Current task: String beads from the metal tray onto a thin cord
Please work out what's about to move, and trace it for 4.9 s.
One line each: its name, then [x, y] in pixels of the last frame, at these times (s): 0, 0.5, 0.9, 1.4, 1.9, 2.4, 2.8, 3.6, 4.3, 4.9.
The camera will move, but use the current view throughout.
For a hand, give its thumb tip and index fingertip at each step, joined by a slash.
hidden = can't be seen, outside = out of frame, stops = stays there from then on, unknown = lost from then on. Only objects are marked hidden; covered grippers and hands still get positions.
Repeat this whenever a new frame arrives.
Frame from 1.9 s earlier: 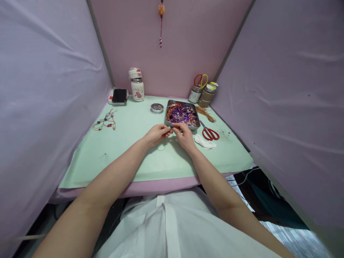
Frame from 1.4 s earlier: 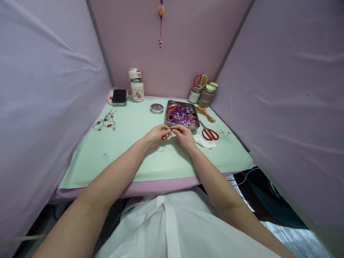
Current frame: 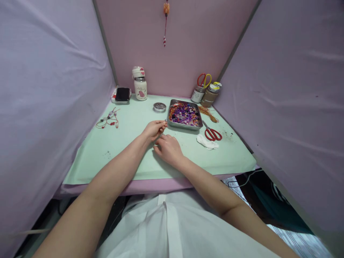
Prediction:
thin cord with beads: [163, 132] [160, 131] [163, 129] [169, 128] [170, 128] stops
right hand: [155, 146]/[156, 145] [157, 141]/[155, 143] [168, 129]/[168, 129] [172, 125]/[171, 126] [173, 125]/[171, 125] [175, 124]/[174, 127] stops

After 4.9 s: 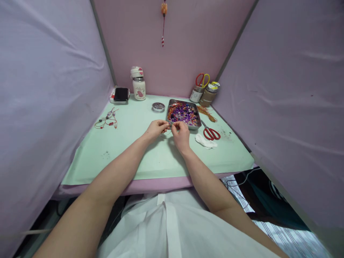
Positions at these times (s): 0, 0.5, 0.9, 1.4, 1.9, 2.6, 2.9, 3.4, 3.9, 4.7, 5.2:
right hand: [174, 125]/[173, 127] [173, 125]/[173, 125] [173, 126]/[172, 127] [173, 126]/[172, 128] [172, 126]/[172, 128] [172, 126]/[172, 128] [172, 127]/[172, 126] [184, 126]/[182, 127] [175, 133]/[176, 133] [176, 126]/[174, 129] [175, 127]/[173, 129]

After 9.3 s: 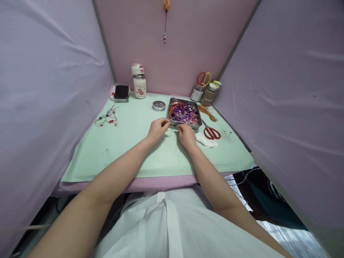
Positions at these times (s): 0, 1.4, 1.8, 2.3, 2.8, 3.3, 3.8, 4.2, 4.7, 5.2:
thin cord with beads: [173, 128] [172, 128] [169, 127] [169, 127] [171, 126] [170, 126] [173, 130] [161, 132] [160, 132] [158, 124]
left hand: [169, 123]/[171, 125] [169, 124]/[170, 125] [162, 118]/[163, 119] [164, 118]/[164, 119] [172, 121]/[172, 127] [173, 122]/[172, 124] [177, 128]/[175, 131] [156, 122]/[158, 123] [153, 127]/[155, 128] [147, 120]/[150, 121]
right hand: [179, 127]/[176, 128] [175, 126]/[173, 128] [174, 127]/[173, 128] [177, 125]/[176, 126] [174, 126]/[173, 127] [172, 128]/[172, 128] [176, 124]/[175, 126] [182, 121]/[181, 123] [182, 120]/[181, 122] [189, 117]/[187, 120]

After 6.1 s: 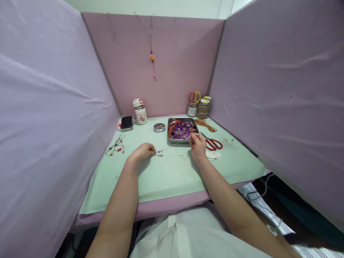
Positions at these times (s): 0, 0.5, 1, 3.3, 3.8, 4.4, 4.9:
thin cord with beads: [161, 150] [177, 147] [177, 143] [169, 147] [170, 147] [169, 148] [166, 144]
left hand: [153, 152]/[155, 153] [172, 147]/[172, 144] [175, 142]/[176, 145] [168, 143]/[169, 145] [170, 144]/[169, 146] [170, 143]/[169, 145] [162, 135]/[166, 141]
right hand: [192, 133]/[193, 137] [184, 136]/[184, 138] [181, 133]/[180, 134] unknown

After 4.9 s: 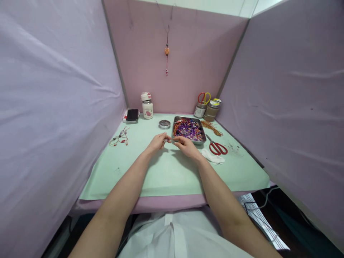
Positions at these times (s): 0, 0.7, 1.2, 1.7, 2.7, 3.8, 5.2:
thin cord with beads: [170, 141] [177, 146] [179, 146] [180, 148] [172, 148] [177, 147] [181, 150]
left hand: [168, 132]/[171, 138] [168, 141]/[170, 146] [176, 145]/[177, 146] [180, 145]/[179, 148] [173, 138]/[173, 140] [176, 143]/[179, 144] [174, 143]/[176, 145]
right hand: [174, 142]/[172, 140] [188, 141]/[188, 145] [185, 142]/[185, 146] [183, 144]/[183, 147] [180, 147]/[179, 146] [178, 145]/[176, 146] [200, 133]/[197, 133]

